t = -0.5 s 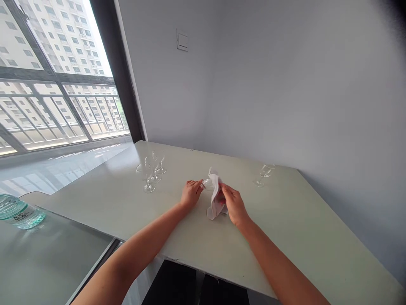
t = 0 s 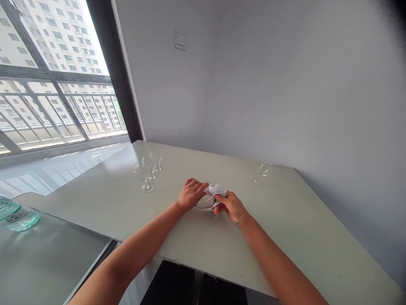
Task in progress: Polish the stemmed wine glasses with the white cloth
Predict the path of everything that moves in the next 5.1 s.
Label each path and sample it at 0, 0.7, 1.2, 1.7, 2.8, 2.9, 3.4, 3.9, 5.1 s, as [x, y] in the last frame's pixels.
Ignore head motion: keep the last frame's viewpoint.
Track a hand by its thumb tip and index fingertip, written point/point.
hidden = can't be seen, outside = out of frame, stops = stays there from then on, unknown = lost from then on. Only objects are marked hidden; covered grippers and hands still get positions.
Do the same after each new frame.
white cloth: [213, 197] [215, 201] [220, 204] [227, 185] [214, 206] [219, 206] [229, 208] [228, 205] [224, 203]
stemmed wine glass: [211, 190] [213, 193] [219, 196] [215, 185] [194, 164] [198, 163] [259, 177] [279, 177] [278, 177]
left hand: [206, 193]/[208, 185] [212, 197]/[206, 197] [214, 200]/[208, 202] [206, 193]/[203, 198] [197, 171]/[198, 176] [200, 170]/[201, 175] [232, 197]/[234, 187] [227, 210]/[229, 199] [155, 182]/[145, 177]
right hand: [214, 196]/[211, 198] [219, 203]/[217, 205] [223, 208]/[221, 209] [225, 201]/[219, 189] [212, 202]/[213, 203] [217, 192]/[216, 193] [250, 180]/[250, 179] [271, 179]/[272, 179] [225, 206]/[224, 209]

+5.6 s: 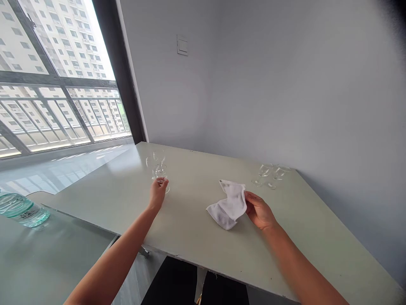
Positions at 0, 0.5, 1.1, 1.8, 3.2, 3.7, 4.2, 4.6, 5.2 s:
white cloth: [228, 206] [218, 188] [220, 204] [223, 213] [208, 213] stops
stemmed wine glass: [160, 177] [213, 180] [217, 199] [217, 211] [210, 172] [231, 170] [305, 186] [295, 178] [293, 177]
left hand: [171, 181]/[170, 181] [208, 187]/[208, 189] [215, 201]/[211, 196] [212, 215]/[209, 219] [207, 178]/[207, 181] [228, 180]/[228, 183] [198, 194]/[201, 191] [199, 195]/[202, 195] [160, 177]/[151, 175]
right hand: [244, 193]/[241, 194] [225, 190]/[221, 181] [225, 208]/[219, 203] [225, 226]/[217, 220] [212, 204]/[213, 205] unknown

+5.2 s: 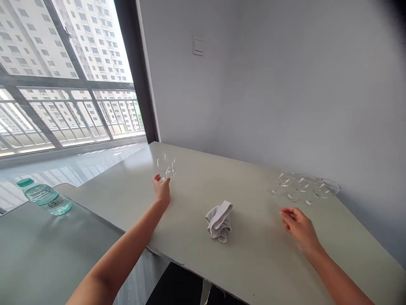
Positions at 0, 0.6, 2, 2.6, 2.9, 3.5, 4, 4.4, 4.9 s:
white cloth: [219, 221] [224, 221] [229, 215] [227, 221] [224, 224] [222, 202] [229, 193] [227, 197] [224, 202]
stemmed wine glass: [163, 170] [169, 174] [223, 217] [223, 214] [222, 212] [216, 209] [224, 199] [226, 185] [218, 184]
left hand: [170, 178]/[161, 175] [176, 177]/[175, 174] [218, 218]/[210, 221] [216, 216]/[211, 218] [217, 216]/[214, 211] [206, 208]/[203, 213] [217, 206]/[215, 209] [219, 195]/[224, 194] [224, 190]/[222, 193]
right hand: [281, 212]/[278, 213] [237, 211]/[229, 207] [231, 230]/[226, 224] [228, 226]/[222, 217] [229, 223]/[223, 213] [222, 224]/[213, 208] [242, 185]/[236, 189] [223, 199]/[216, 204] [223, 209]/[213, 203]

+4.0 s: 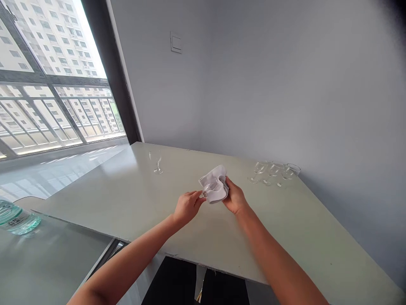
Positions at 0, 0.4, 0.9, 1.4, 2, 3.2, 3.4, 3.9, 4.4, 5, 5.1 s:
white cloth: [214, 185] [213, 189] [210, 194] [217, 190] [208, 201] [207, 223] [207, 223] [207, 223] [205, 222] [217, 209] [222, 206]
stemmed wine glass: [210, 189] [211, 177] [204, 176] [199, 175] [196, 174] [261, 174] [263, 174] [263, 178] stops
stemmed wine glass: [156, 164] [156, 164] [156, 164] [156, 164] [156, 164] [156, 164] [156, 164] [156, 164] [159, 163] [176, 164] [185, 164]
left hand: [204, 198]/[203, 201] [206, 187]/[210, 186] [210, 182]/[209, 185] [211, 181]/[210, 186] [204, 179]/[206, 178] [216, 198]/[216, 186] [215, 197]/[215, 186] [171, 175]/[164, 172] [166, 167]/[158, 162] [178, 168]/[179, 169] [185, 171]/[186, 171]
right hand: [225, 176]/[220, 180] [209, 190]/[204, 196] [210, 199]/[201, 196] [217, 185]/[212, 185] [204, 209]/[204, 202] [254, 187]/[254, 189] [257, 185]/[257, 188] [259, 195]/[264, 195] [204, 226]/[203, 220] [229, 192]/[228, 194] [236, 187]/[235, 187]

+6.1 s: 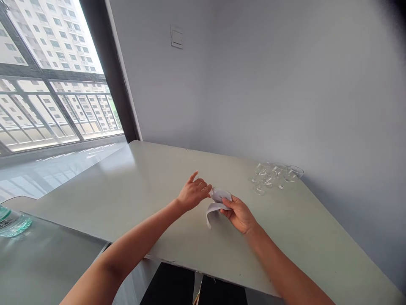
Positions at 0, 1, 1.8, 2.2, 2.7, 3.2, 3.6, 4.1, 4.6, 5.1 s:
white cloth: [218, 203] [220, 217] [233, 194] [219, 190] [215, 195] [220, 208] [219, 200] [210, 210] [212, 226] [212, 226]
stemmed wine glass: [214, 194] [217, 205] [206, 201] [212, 196] [223, 184] [213, 186] [198, 179] [194, 173] [207, 179] [286, 187]
left hand: [209, 194]/[210, 189] [211, 207]/[209, 205] [199, 205]/[199, 207] [203, 204]/[205, 201] [214, 195]/[215, 192] [216, 191]/[217, 187] [206, 180]/[203, 177] [203, 174]/[198, 173] [215, 184]/[208, 176] [217, 193]/[217, 194]
right hand: [221, 201]/[216, 197] [224, 216]/[219, 211] [228, 212]/[222, 199] [214, 199]/[211, 202] [227, 188]/[220, 190] [218, 194]/[213, 196] [217, 194]/[214, 193] [213, 197]/[211, 194] [212, 191]/[210, 192] [269, 190]/[267, 192]

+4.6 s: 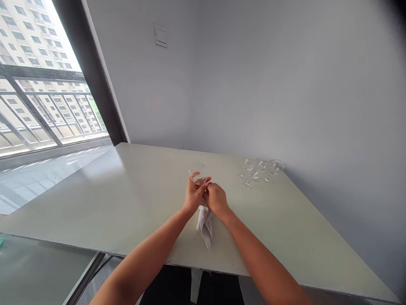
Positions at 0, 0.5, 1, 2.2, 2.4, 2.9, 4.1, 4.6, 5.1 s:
white cloth: [205, 224] [205, 224] [205, 224] [207, 211] [218, 191] [204, 199] [148, 166] [100, 182] [145, 205]
stemmed wine glass: [199, 177] [271, 179] [270, 175] stops
left hand: [207, 182]/[199, 174] [209, 190]/[209, 191] [209, 191]/[210, 190] [204, 192]/[208, 187] [207, 179]/[211, 175] [212, 200]/[212, 188] [161, 166]/[157, 160] [120, 178]/[109, 174] [159, 211]/[157, 195]
right hand: [204, 189]/[202, 190] [256, 183]/[255, 185] [261, 182]/[261, 185] [211, 221]/[210, 218] [221, 214]/[217, 209] [222, 206]/[222, 208] [223, 208]/[221, 214] [221, 210]/[221, 215] [220, 211]/[218, 215]

